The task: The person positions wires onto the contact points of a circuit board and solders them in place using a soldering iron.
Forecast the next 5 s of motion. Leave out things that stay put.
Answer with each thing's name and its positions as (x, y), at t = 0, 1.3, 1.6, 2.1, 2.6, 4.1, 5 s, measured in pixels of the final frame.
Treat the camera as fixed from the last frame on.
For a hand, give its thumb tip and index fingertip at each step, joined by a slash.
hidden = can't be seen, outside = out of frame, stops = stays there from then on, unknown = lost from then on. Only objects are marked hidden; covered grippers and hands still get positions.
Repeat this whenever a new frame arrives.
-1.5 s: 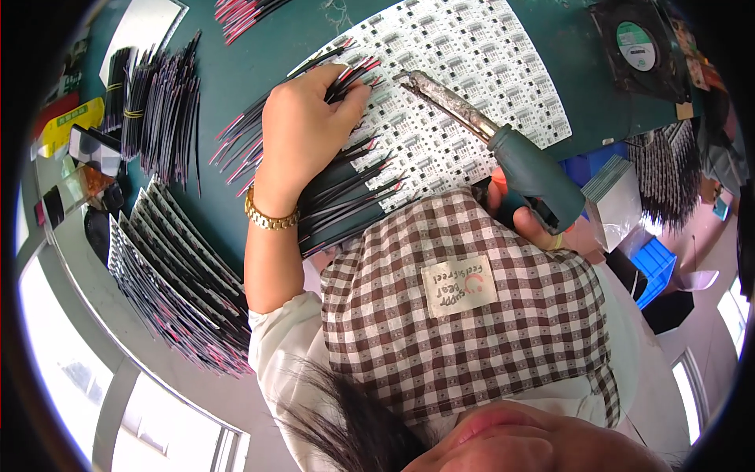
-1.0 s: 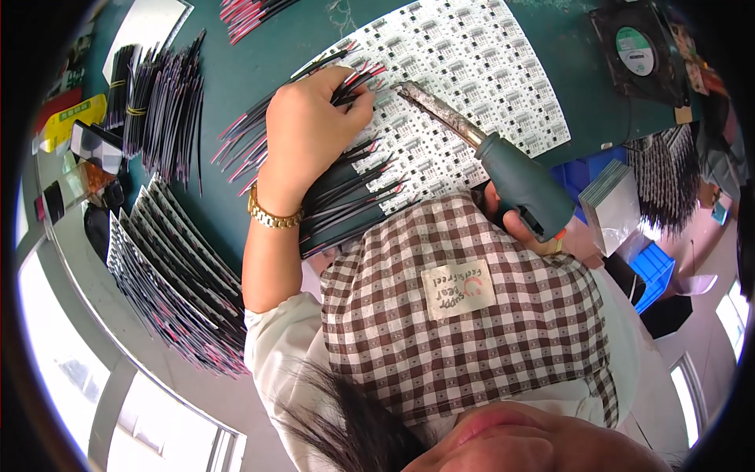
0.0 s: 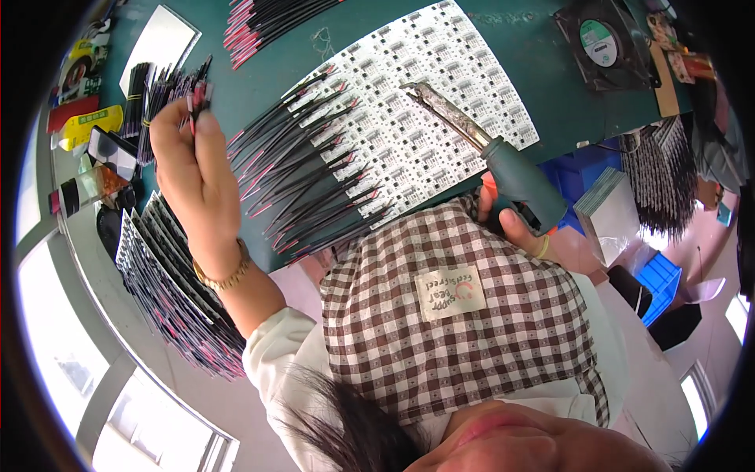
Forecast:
dark green soldering gun: (508, 165) (498, 184) (496, 181) (508, 175) (497, 179) (507, 191) (502, 113)
bunch of black wires with red tips: (196, 104) (357, 132) (359, 132) (355, 127) (351, 115) (365, 112) (356, 106)
left hand: (223, 113)/(217, 101) (373, 132)/(356, 131) (372, 132)/(356, 132) (371, 126)/(357, 124) (374, 128)/(361, 129) (379, 132)/(371, 123) (363, 112)/(358, 107)
right hand: (499, 220)/(489, 204) (488, 231)/(484, 211) (500, 227)/(487, 203) (514, 229)/(492, 198) (510, 232)/(484, 209) (505, 245)/(493, 211) (526, 155)/(471, 136)

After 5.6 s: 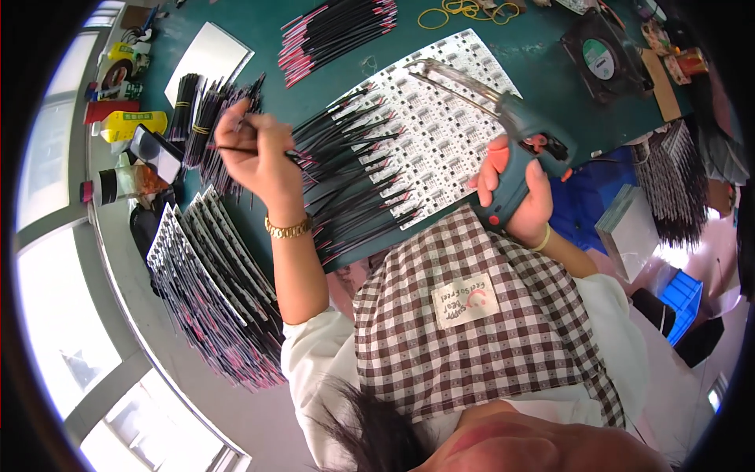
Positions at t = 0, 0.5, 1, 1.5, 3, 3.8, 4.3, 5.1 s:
dark green soldering gun: (523, 123) (558, 163) (519, 105) (545, 111) (563, 146) (523, 213) (530, 218) (532, 213)
bunch of black wires with red tips: (250, 139) (178, 208) (258, 144) (249, 190) (414, 171) (416, 174) (419, 173) (418, 167)
left hand: (266, 116)/(246, 106) (159, 204)/(168, 184) (214, 137)/(233, 115) (250, 174)/(259, 164) (415, 172)/(426, 153) (411, 180)/(422, 155) (411, 176)/(424, 155) (395, 169)/(426, 150)
right hand: (539, 159)/(488, 143) (579, 187)/(533, 160) (537, 136)/(490, 121) (553, 134)/(514, 116) (569, 198)/(531, 159) (519, 257)/(516, 224) (526, 266)/(521, 229) (529, 271)/(518, 226)

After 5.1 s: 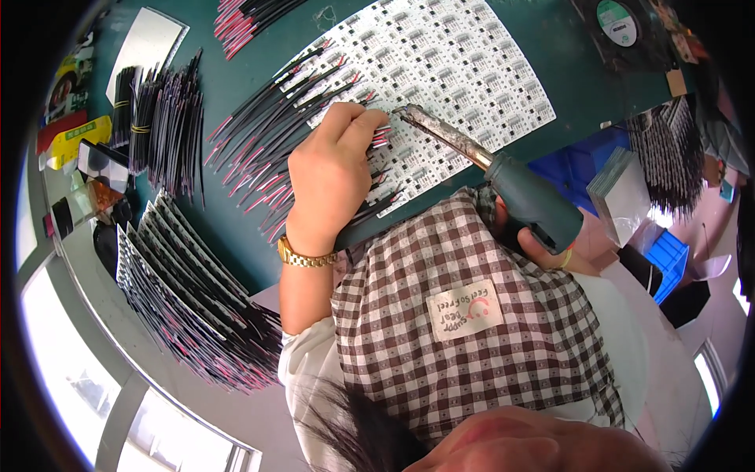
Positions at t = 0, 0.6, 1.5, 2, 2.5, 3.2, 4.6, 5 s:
bunch of black wires with red tips: (374, 140) (365, 134) (368, 144) (368, 142) (315, 150) (357, 157) (367, 155) (365, 141)
left hand: (346, 146)/(381, 119) (350, 141)/(379, 116) (342, 152)/(379, 124) (351, 144)/(382, 124) (324, 139)/(338, 115) (368, 150)/(363, 138) (380, 149)/(371, 140) (387, 143)/(373, 135)
right hand: (517, 250)/(500, 197) (523, 234)/(505, 203) (516, 242)/(499, 204) (511, 240)/(493, 197) (526, 233)/(504, 199) (515, 228)/(491, 197) (521, 243)/(510, 210) (526, 239)/(511, 216)

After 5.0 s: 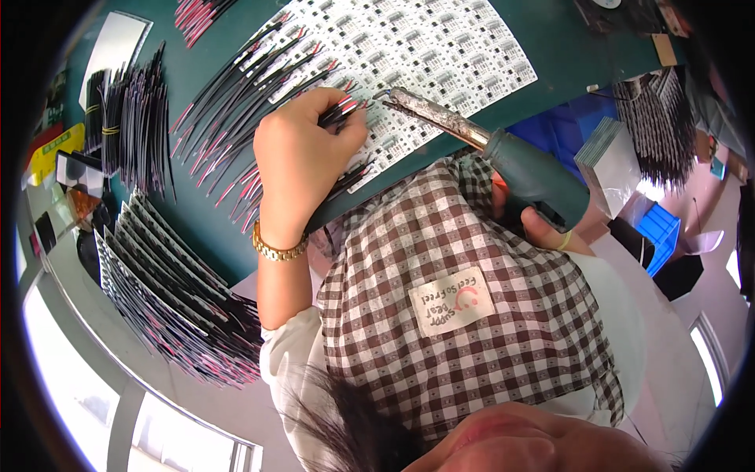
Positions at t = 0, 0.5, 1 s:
right hand: (517, 215)/(499, 190) (510, 223)/(495, 171) (525, 216)/(504, 187)

